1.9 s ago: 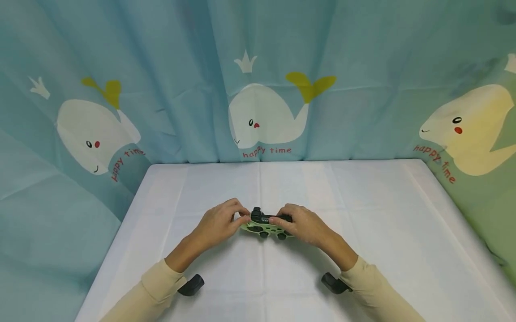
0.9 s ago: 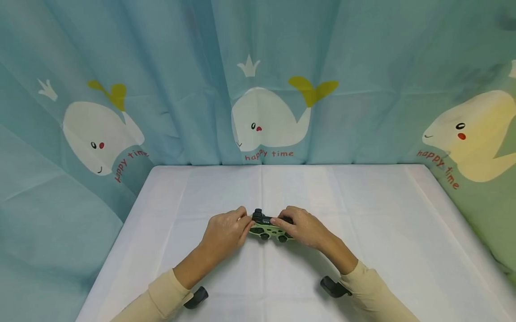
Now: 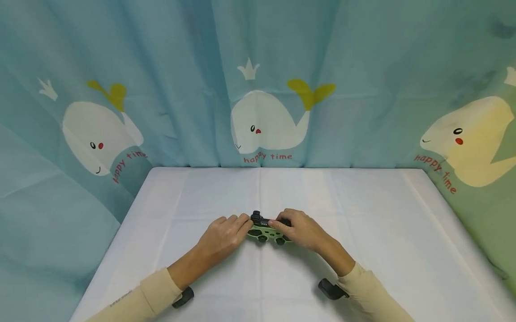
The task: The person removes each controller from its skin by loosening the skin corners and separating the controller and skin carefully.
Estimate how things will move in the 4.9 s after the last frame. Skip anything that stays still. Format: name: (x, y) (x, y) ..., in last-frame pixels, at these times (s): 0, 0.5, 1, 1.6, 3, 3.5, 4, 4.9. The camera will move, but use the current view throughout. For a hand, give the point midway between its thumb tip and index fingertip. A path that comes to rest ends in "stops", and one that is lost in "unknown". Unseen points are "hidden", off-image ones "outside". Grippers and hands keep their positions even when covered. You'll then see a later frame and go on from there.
black game controller: (270, 225) (270, 225) (271, 225) (271, 223) (270, 224) (270, 226) (269, 227) (271, 236)
green silicone controller skin: (269, 233) (269, 233) (271, 233) (270, 231) (268, 231) (268, 233) (268, 234) (267, 245)
left hand: (248, 224) (251, 223) (249, 221) (250, 220) (249, 225) (238, 225) (238, 235) (250, 240)
right hand: (271, 227) (271, 227) (271, 226) (272, 225) (271, 226) (270, 227) (270, 226) (269, 239)

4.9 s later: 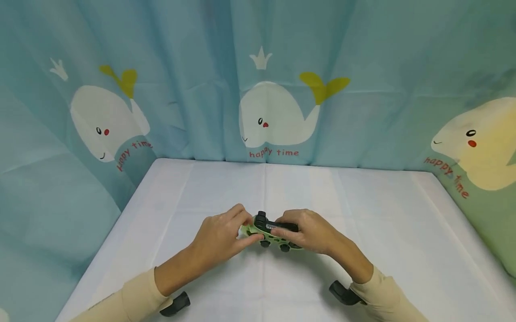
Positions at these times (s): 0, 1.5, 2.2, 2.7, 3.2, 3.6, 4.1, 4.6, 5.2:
black game controller: (276, 230) (278, 233) (277, 240) (277, 242) (277, 242) (277, 237) (278, 238) (278, 236) (280, 228)
green silicone controller skin: (272, 239) (273, 244) (267, 251) (265, 253) (265, 253) (269, 248) (270, 250) (274, 245) (279, 236)
left hand: (254, 232) (249, 247) (253, 234) (252, 239) (253, 239) (254, 235) (250, 239) (248, 237) (258, 234)
right hand: (273, 233) (275, 237) (275, 245) (275, 247) (275, 247) (275, 242) (275, 243) (275, 238) (275, 227)

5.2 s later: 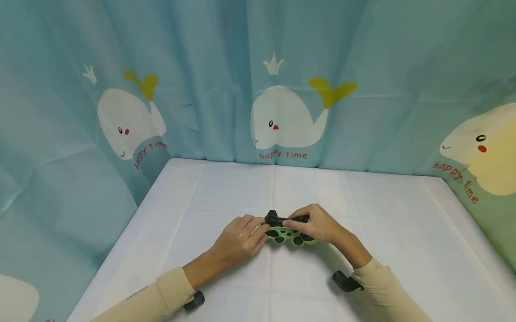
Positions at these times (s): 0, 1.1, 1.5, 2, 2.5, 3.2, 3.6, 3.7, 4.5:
green silicone controller skin: (287, 233) (289, 234) (288, 235) (297, 238) (295, 235) stops
left hand: (267, 230) (264, 228) (268, 228) (290, 232) (291, 227) stops
right hand: (283, 225) (284, 224) (286, 225) (309, 208) (319, 233) (322, 241) (324, 240) (325, 236) (319, 226)

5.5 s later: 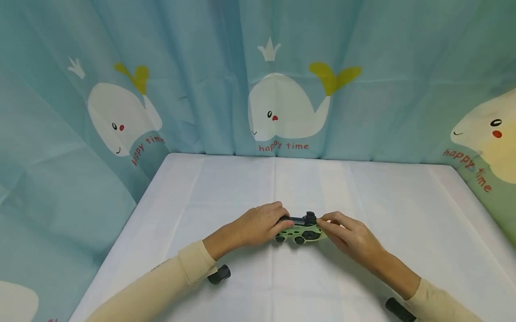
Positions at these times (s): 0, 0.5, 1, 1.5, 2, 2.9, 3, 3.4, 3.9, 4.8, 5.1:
black game controller: (293, 225) (293, 224) (293, 223) (294, 223) (293, 225) (294, 224) (293, 224) (294, 227) (295, 236) stops
green silicone controller skin: (296, 232) (296, 230) (295, 230) (295, 230) (295, 231) (297, 231) (296, 232) (298, 236) (303, 247) stops
left hand: (290, 226) (290, 223) (289, 222) (290, 222) (289, 223) (289, 223) (289, 223) (289, 227) (288, 240) (290, 242) (291, 238)
right hand: (321, 227) (319, 226) (320, 223) (321, 226) (320, 228) (326, 235) (327, 237) (326, 246) (323, 240) (318, 234) (317, 232)

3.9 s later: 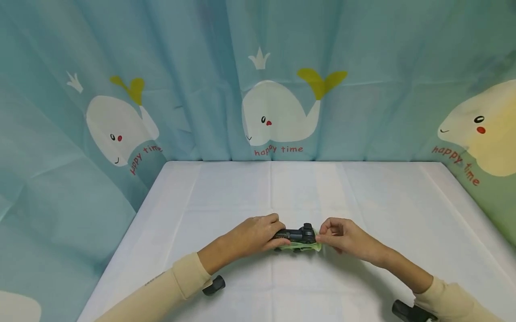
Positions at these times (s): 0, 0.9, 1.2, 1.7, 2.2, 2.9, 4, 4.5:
black game controller: (292, 236) (291, 237) (291, 234) (291, 234) (291, 229) (290, 223) (292, 225) (292, 231)
green silicone controller skin: (300, 246) (300, 247) (299, 243) (299, 244) (296, 239) (291, 232) (296, 238) (298, 243)
left hand: (285, 240) (287, 242) (288, 238) (287, 237) (288, 231) (288, 223) (289, 227) (288, 233)
right hand: (319, 239) (314, 233) (313, 231) (314, 229) (319, 226) (316, 234) (322, 229) (315, 231)

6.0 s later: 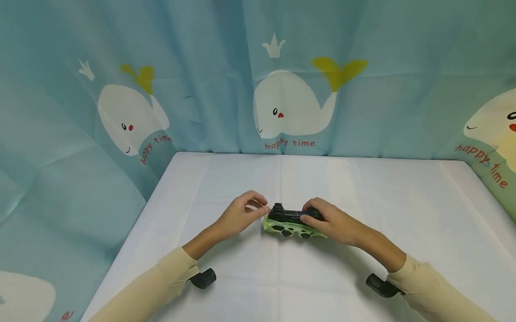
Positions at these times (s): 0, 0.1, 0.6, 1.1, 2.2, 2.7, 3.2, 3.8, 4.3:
black game controller: (293, 218) (293, 218) (293, 217) (293, 217) (292, 228) stops
green silicone controller skin: (291, 229) (291, 229) (291, 228) (291, 228) (286, 240) (285, 242) (285, 240) stops
left hand: (269, 209) (266, 218) (266, 223) stops
right hand: (300, 217) (299, 218) (292, 218) (294, 218) (294, 231) stops

